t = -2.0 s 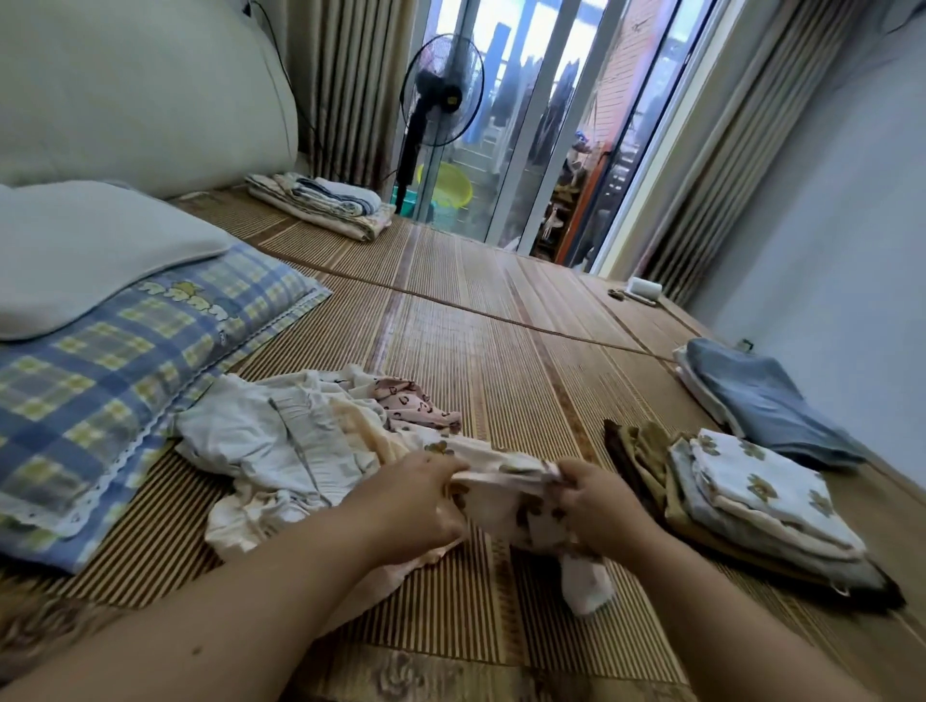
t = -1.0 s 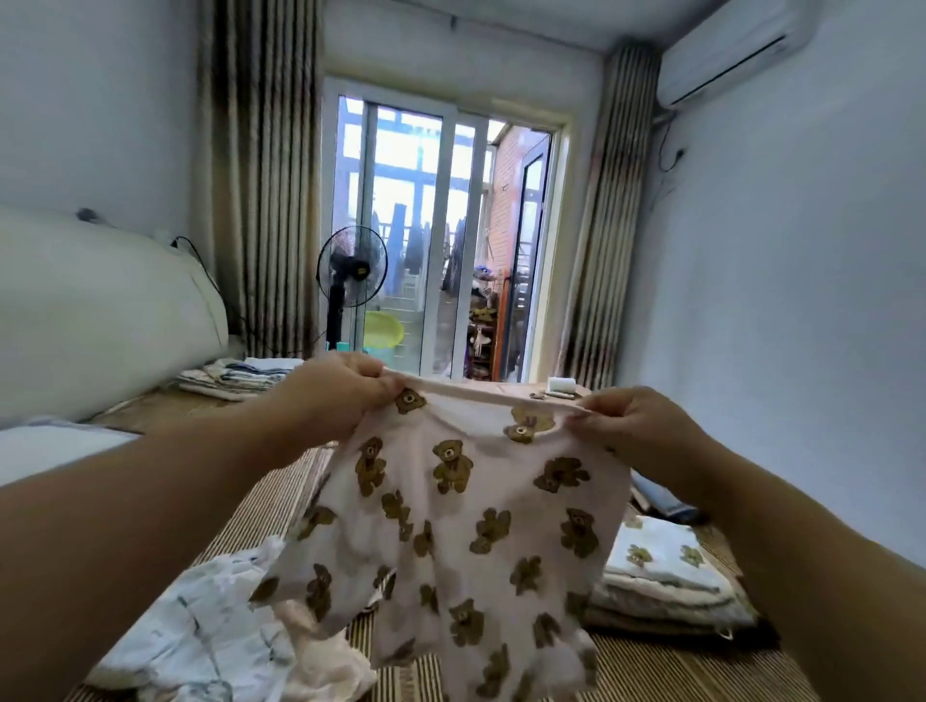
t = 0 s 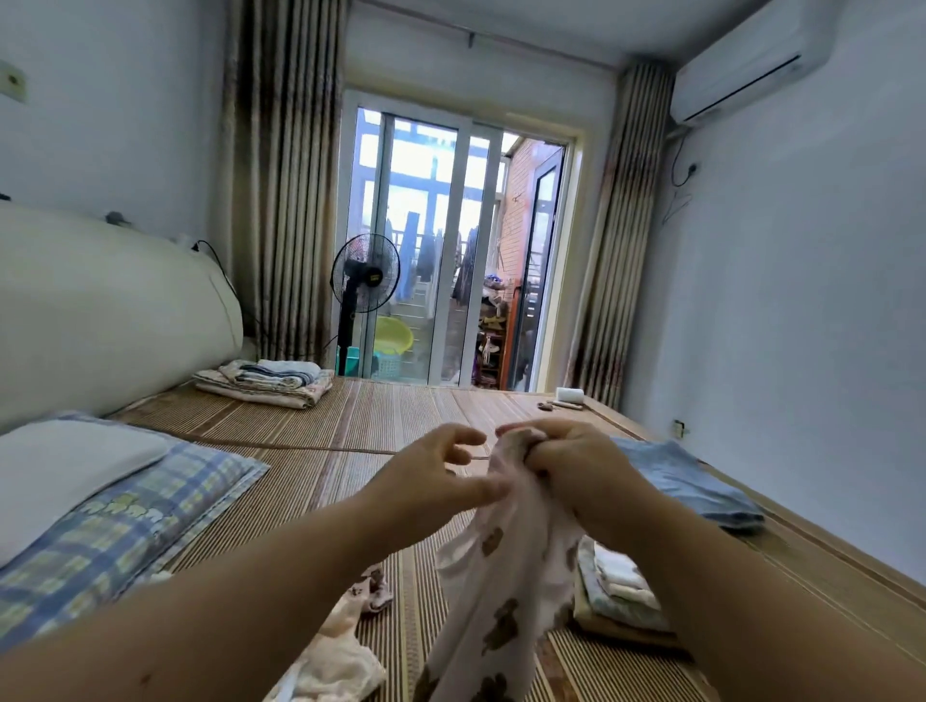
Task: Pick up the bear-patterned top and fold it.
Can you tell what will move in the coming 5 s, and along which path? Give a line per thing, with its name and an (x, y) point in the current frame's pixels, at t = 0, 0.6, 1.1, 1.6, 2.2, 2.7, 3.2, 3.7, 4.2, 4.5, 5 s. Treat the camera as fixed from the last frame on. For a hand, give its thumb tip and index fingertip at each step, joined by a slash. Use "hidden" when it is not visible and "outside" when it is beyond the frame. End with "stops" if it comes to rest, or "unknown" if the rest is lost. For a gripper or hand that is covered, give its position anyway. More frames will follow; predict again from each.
bear-patterned top: (503, 572) (526, 542) (493, 510) (487, 521) (504, 551) (486, 569) (469, 633) (423, 698) outside outside outside
left hand: (510, 479)/(497, 445) (430, 430)/(428, 451) (383, 342)/(394, 363) (386, 341)/(392, 374) (393, 446)/(388, 431) (375, 431)/(375, 438) (384, 486)/(384, 497) (386, 584)/(376, 581) (328, 621)/(327, 592) (292, 657)/(272, 652) (319, 564)/(311, 578)
right hand: (527, 467)/(490, 450) (610, 355)/(595, 369) (610, 384)/(602, 395) (598, 364)/(595, 383) (599, 361)/(600, 377) (615, 411)/(618, 419) (547, 479)/(553, 487) (480, 581)/(490, 590) (536, 641)/(553, 627) (569, 671)/(592, 681) (547, 601)/(548, 591)

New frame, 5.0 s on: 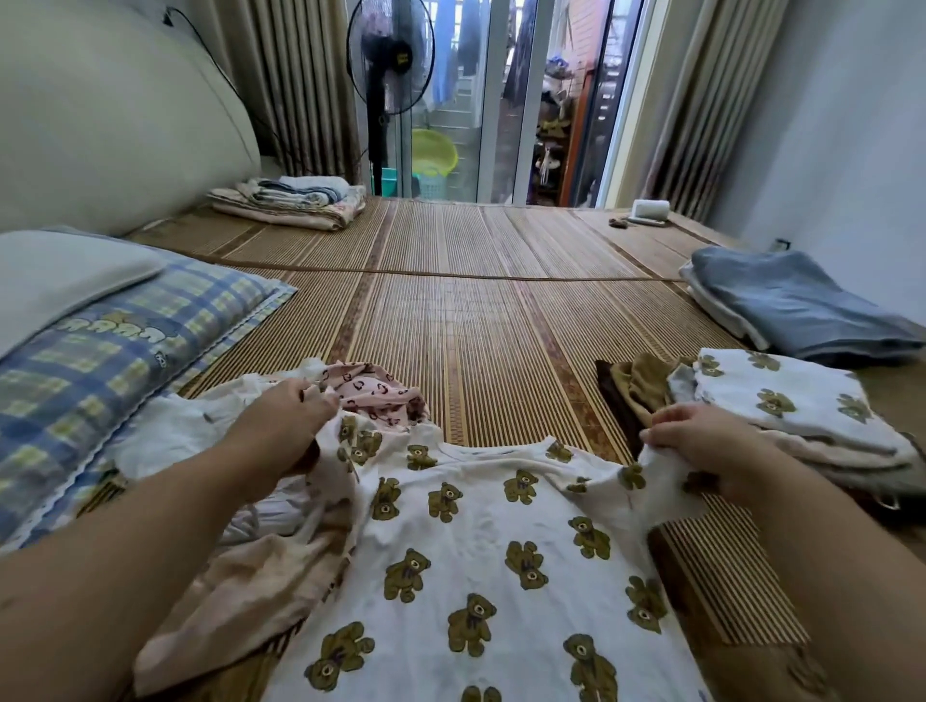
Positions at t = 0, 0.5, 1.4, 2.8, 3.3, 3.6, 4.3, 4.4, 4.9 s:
bear-patterned top: (485, 572) (490, 578) (487, 549) (530, 493) (536, 546) (551, 536) (577, 577) (569, 554) (554, 548)
left hand: (332, 392)/(325, 408) (430, 456)/(408, 431) (438, 400)/(428, 399) (489, 523)/(477, 466) (460, 607)/(503, 580) (421, 566)/(453, 548) (525, 499)/(529, 498) (518, 452)/(512, 438) (519, 494)/(497, 485)
right hand: (639, 442)/(639, 430) (579, 468)/(591, 469) (586, 434)/(584, 425) (542, 508)/(570, 471) (579, 536)/(569, 496) (446, 659)/(456, 595) (634, 514)/(627, 529) (643, 461)/(633, 455) (594, 504)/(608, 497)

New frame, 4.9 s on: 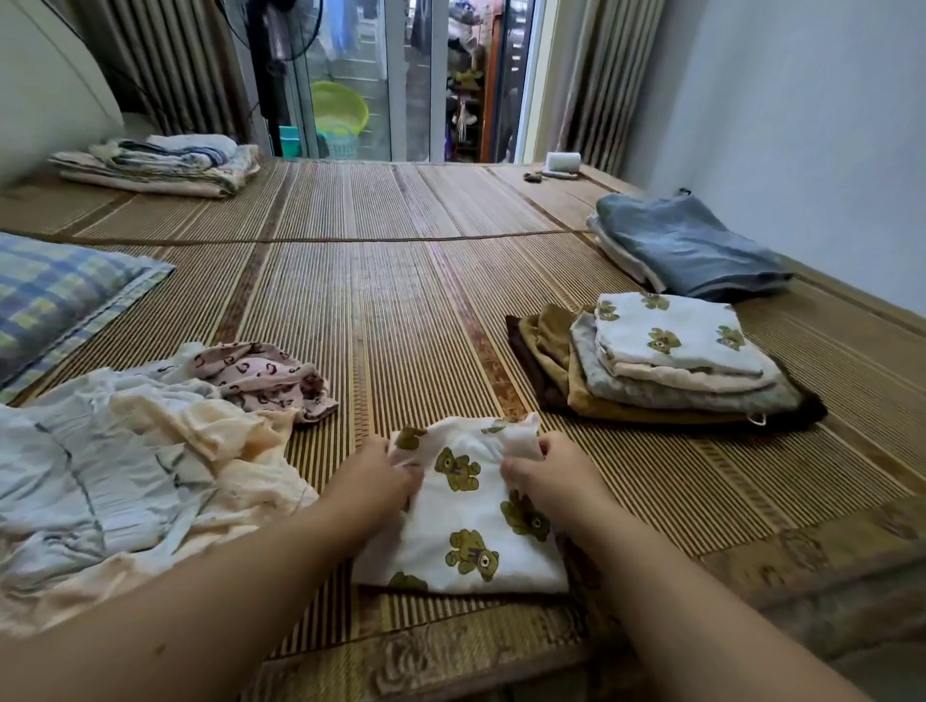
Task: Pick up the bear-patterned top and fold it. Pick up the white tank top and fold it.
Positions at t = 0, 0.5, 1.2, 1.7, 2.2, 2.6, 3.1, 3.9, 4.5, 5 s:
bear-patterned top: (463, 510) (485, 548) (710, 319) (663, 352) (674, 328) stops
small white pants: (80, 485) (80, 485) (80, 485) (80, 485) (80, 485) (80, 485) (98, 475) (57, 459) (49, 156) outside
left hand: (420, 463)/(400, 456) (442, 528)/(452, 464) (662, 310)/(654, 254) (657, 331)/(612, 325) (538, 340)/(516, 247) (126, 551)/(130, 451) (109, 576)/(115, 511) outside unknown
right hand: (497, 461)/(513, 451) (539, 496)/(515, 458) (741, 308)/(735, 249) (665, 324)/(690, 306) (525, 336)/(541, 255) (242, 546)/(240, 420) (110, 526)/(164, 533) outside unknown

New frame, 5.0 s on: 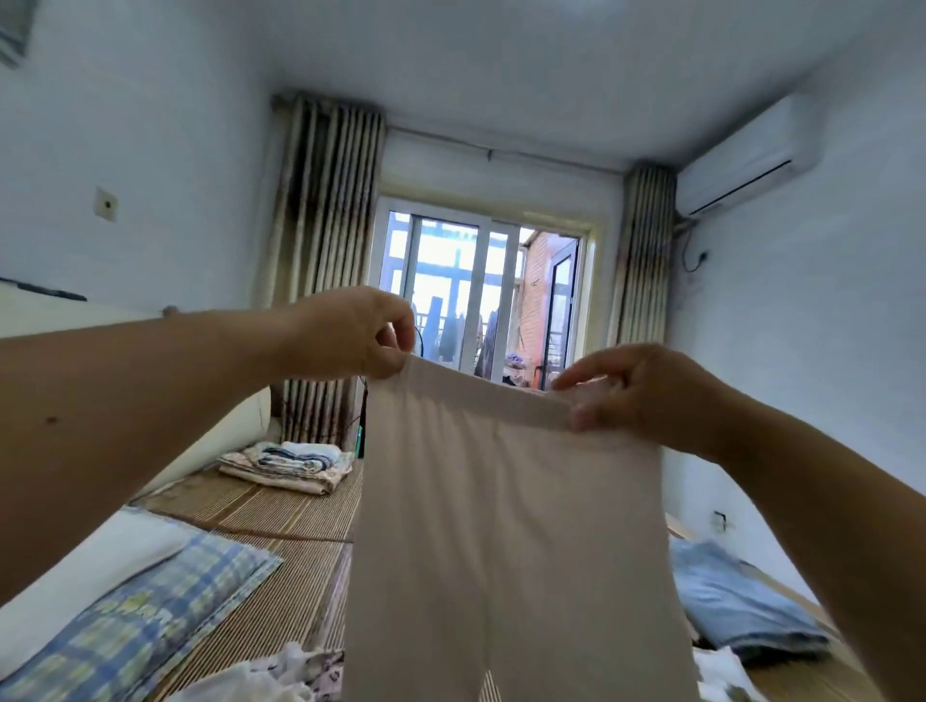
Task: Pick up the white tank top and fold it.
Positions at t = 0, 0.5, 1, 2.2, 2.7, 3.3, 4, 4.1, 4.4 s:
small white pants: (506, 543) (494, 537) (492, 573) (501, 503) outside outside outside outside outside
left hand: (404, 362)/(400, 356) (415, 398)/(417, 402) (516, 403)/(543, 417) (514, 409)/(499, 411) outside outside outside outside (464, 690)/(460, 686)
right hand: (556, 413)/(553, 399) (576, 379)/(585, 393) (509, 396)/(494, 404) (562, 399)/(565, 395) outside outside outside outside outside/(552, 691)

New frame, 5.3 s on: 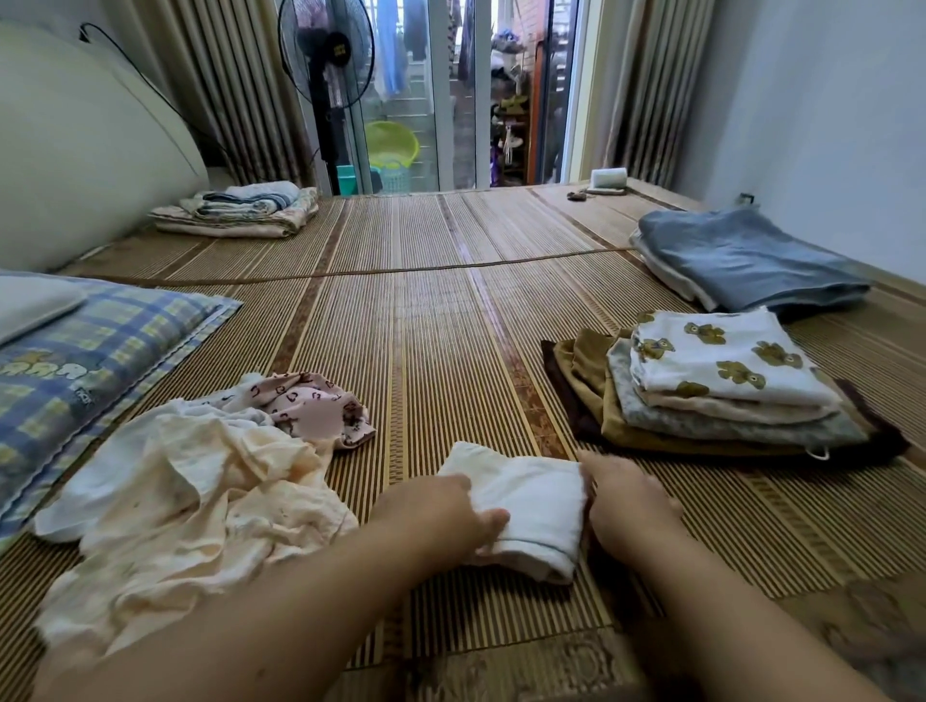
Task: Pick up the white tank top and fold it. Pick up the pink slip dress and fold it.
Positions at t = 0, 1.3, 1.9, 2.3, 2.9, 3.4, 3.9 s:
small white pants: (521, 507) (557, 491) (720, 335) (703, 365) (692, 351) stops
pale pink slip dress: (195, 514) (195, 514) (195, 514) (195, 514) (195, 514) (195, 514) (163, 560)
left hand: (507, 511)/(464, 491) (523, 504)/(492, 436) (681, 319)/(660, 274) (736, 388)/(695, 339) (667, 388)/(645, 311) (270, 540)/(276, 453) (164, 562)/(193, 489)
right hand: (587, 481)/(569, 450) (609, 476)/(589, 435) (783, 322)/(773, 286) (701, 363)/(717, 331) (649, 364)/(668, 299) (306, 568)/(307, 457) (157, 499)/(237, 433)

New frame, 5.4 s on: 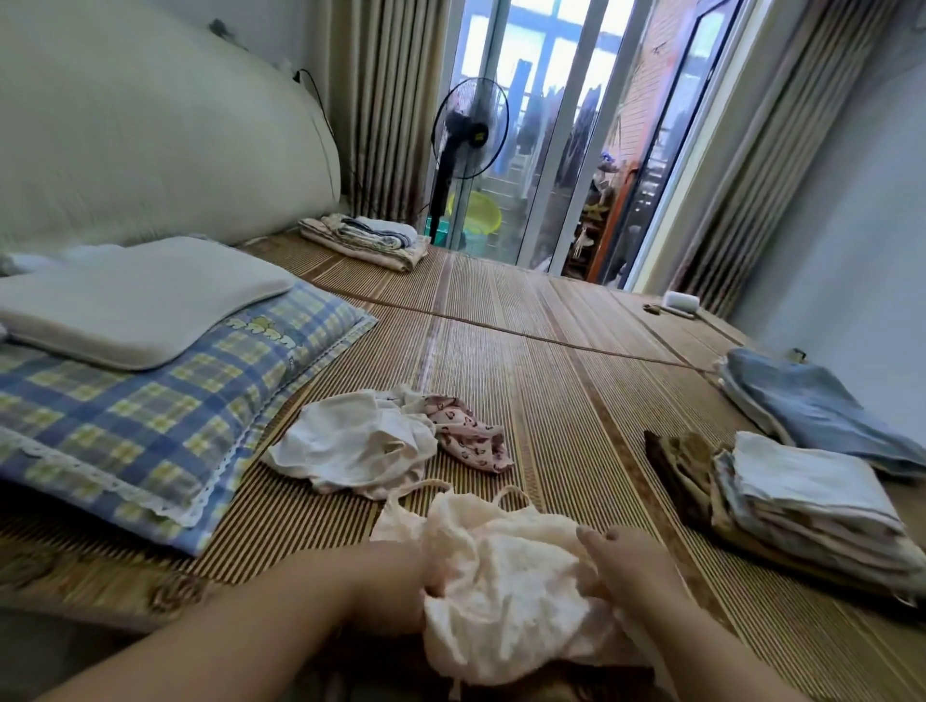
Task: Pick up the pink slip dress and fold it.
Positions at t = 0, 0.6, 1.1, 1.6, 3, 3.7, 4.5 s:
pale pink slip dress: (506, 586) (489, 594) (571, 531) (629, 504) outside (825, 409) (657, 471)
left hand: (439, 621)/(451, 612) (464, 512)/(405, 471) (488, 422)/(492, 439) (532, 310)/(533, 319) (802, 297)/(665, 327) (777, 51)/(815, 24) (617, 252)/(617, 224)
right hand: (582, 528)/(590, 561) (516, 545)/(521, 541) (632, 440)/(627, 452) (730, 391)/(707, 354) outside outside (782, 275)/(775, 257)

